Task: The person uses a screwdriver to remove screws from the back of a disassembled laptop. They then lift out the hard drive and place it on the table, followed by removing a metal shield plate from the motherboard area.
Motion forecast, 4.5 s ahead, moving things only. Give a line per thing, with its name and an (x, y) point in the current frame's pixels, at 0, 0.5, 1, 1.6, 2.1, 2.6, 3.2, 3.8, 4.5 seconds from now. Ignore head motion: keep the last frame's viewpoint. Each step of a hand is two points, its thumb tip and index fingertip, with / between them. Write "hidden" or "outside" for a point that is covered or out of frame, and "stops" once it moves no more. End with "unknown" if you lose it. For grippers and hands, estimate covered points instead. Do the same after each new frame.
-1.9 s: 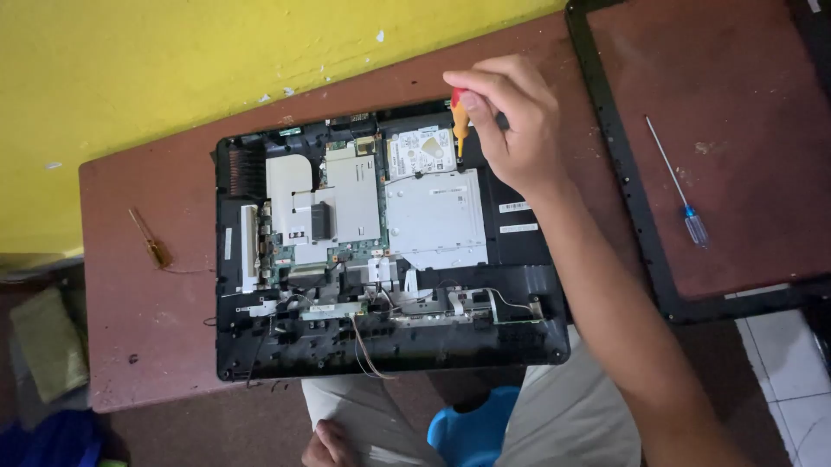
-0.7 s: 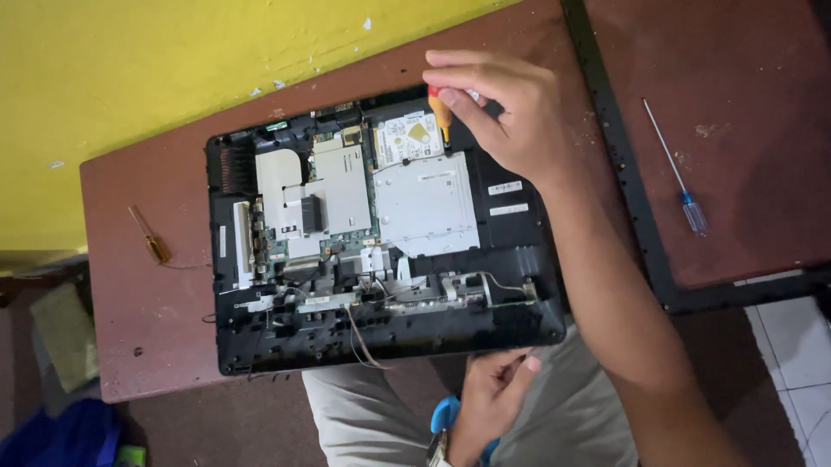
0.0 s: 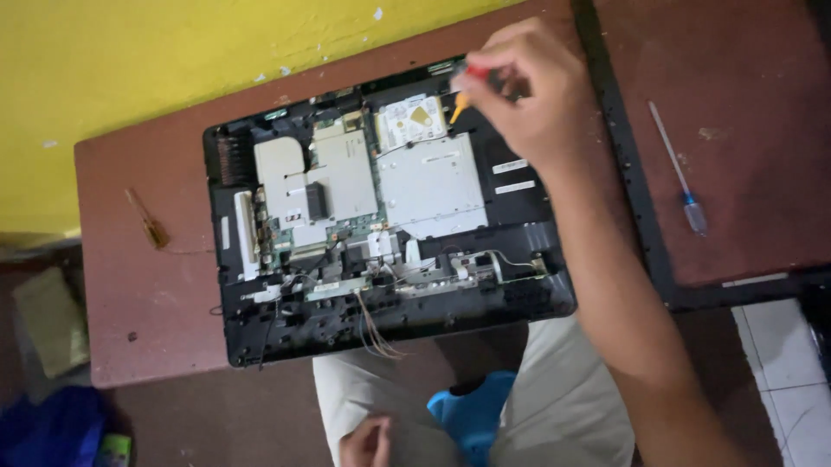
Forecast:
yellow screwdriver with red cap: (465, 95) (439, 80) (466, 94) (448, 87) (458, 96) (451, 93) (453, 82) (464, 105) (449, 84)
left hand: (388, 418)/(393, 418) (359, 428)/(368, 436) (357, 428)/(363, 443) (352, 430)/(361, 438) stops
right hand: (463, 68)/(481, 67) (464, 67)/(452, 40) (461, 63)/(494, 60) (464, 65)/(468, 56) (462, 62)/(489, 69) (458, 82)/(476, 59) (470, 57)/(474, 39) (466, 74)/(503, 69) (467, 67)/(467, 51)

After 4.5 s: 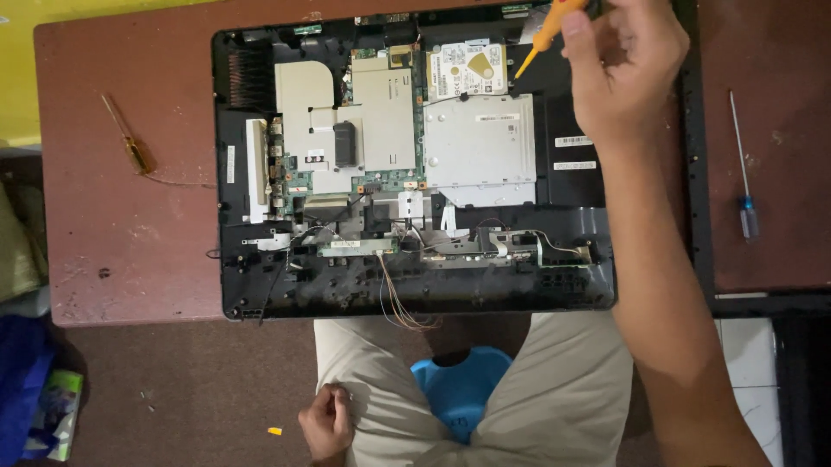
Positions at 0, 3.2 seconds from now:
yellow screwdriver with red cap: (549, 29) (547, 51)

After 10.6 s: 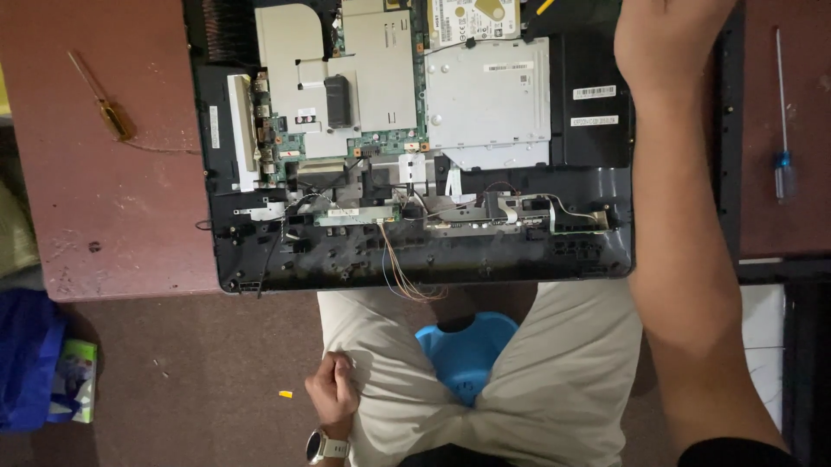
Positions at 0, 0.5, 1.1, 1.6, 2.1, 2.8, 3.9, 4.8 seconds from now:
yellow screwdriver with red cap: (545, 6) (543, 6) (588, 139) (688, 432) outside outside outside outside
silver hard drive: (475, 17) (475, 17) (475, 17) (475, 17) (475, 17) (475, 17) (462, 5) (461, 4)
left hand: (339, 366)/(348, 371) (339, 364)/(349, 369) (332, 365)/(355, 368) (378, 357)/(406, 388) (343, 412)/(387, 464) (335, 342)/(366, 369) (410, 276)/(410, 279) (419, 117)/(393, 103)
right hand: (670, 34)/(672, 21) (704, 196)/(698, 184) (722, 14)/(697, 16) (780, 441)/outside outside outside (465, 17)/outside (492, 0)/outside

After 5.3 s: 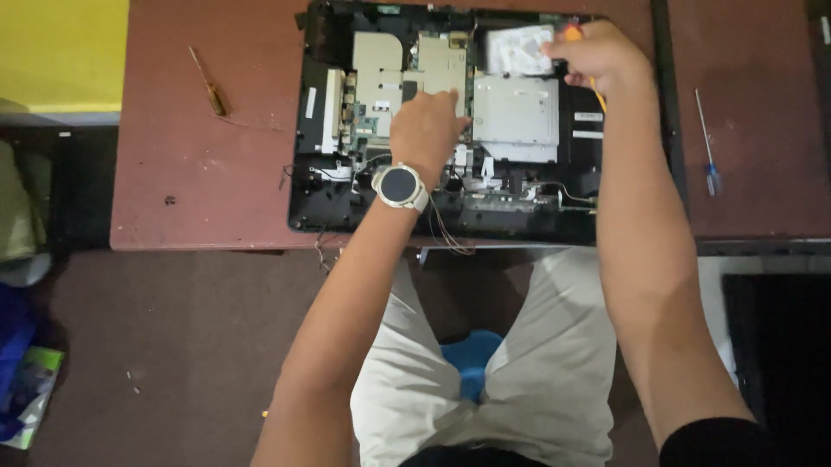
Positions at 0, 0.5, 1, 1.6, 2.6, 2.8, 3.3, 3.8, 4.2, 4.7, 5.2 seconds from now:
yellow screwdriver with red cap: (576, 39) (489, 46) (374, 56) (232, 134) (477, 288) (492, 317) (473, 356) (478, 350) (490, 347) (523, 334) (526, 331)
silver hard drive: (519, 51) outside (340, 110) (244, 176) (257, 167) stops
left hand: (468, 119)/(447, 111) (462, 109)/(446, 108) (387, 316)/(408, 328) (334, 383)/(372, 390) (234, 130)/(236, 151) (236, 129)/(241, 150) (230, 126)/(239, 148) (222, 128)/(235, 148) (217, 131)/(231, 151) (208, 135)/(224, 154) (173, 145)/(195, 139)
right hand: (539, 47)/(548, 46) outside/(571, 1) (351, 80)/(349, 60) (229, 161)/(242, 148) (447, 303)/(440, 291) (465, 325)/(458, 315) (450, 366)/(444, 359) (456, 357)/(449, 353) (466, 352)/(460, 348) (497, 336)/(490, 329) (501, 332)/(494, 327)

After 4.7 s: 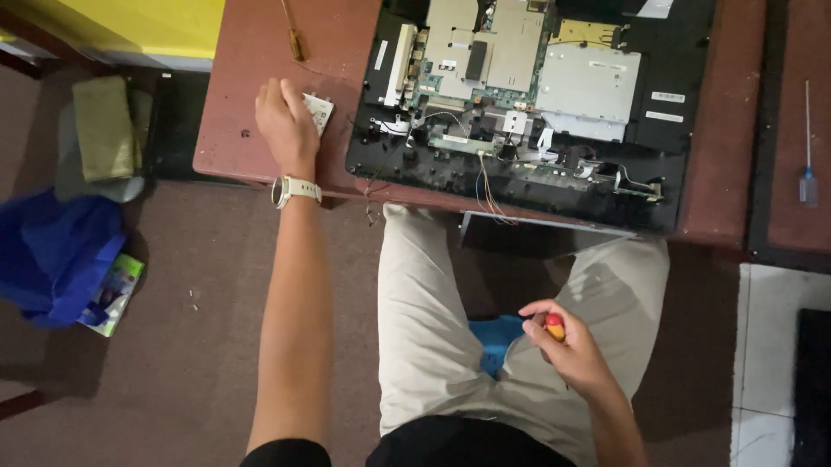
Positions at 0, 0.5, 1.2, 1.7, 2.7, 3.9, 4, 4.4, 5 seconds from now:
yellow screwdriver with red cap: (554, 328) (558, 326) (594, 330) (627, 336) hidden (678, 305) (654, 306) (649, 297) (658, 298)
amber-handled screwdriver: (295, 39) (295, 39) (266, 27) (557, 317) (550, 321) hidden hidden hidden hidden
left hand: (281, 84)/(293, 104) (250, 89)/(270, 86) (301, 25)/(287, 21) (577, 328)/(587, 319) (575, 328)/(573, 317) (717, 364)/(664, 420) (681, 445)/(665, 464) unknown
right hand: (526, 325)/(521, 317) (531, 322)/(525, 316) (567, 319)/(559, 316) (593, 322)/(592, 320) (726, 255)/(727, 260) (663, 284)/(667, 291) (644, 288)/(650, 292) (632, 280)/(642, 285) (644, 279)/(652, 286)

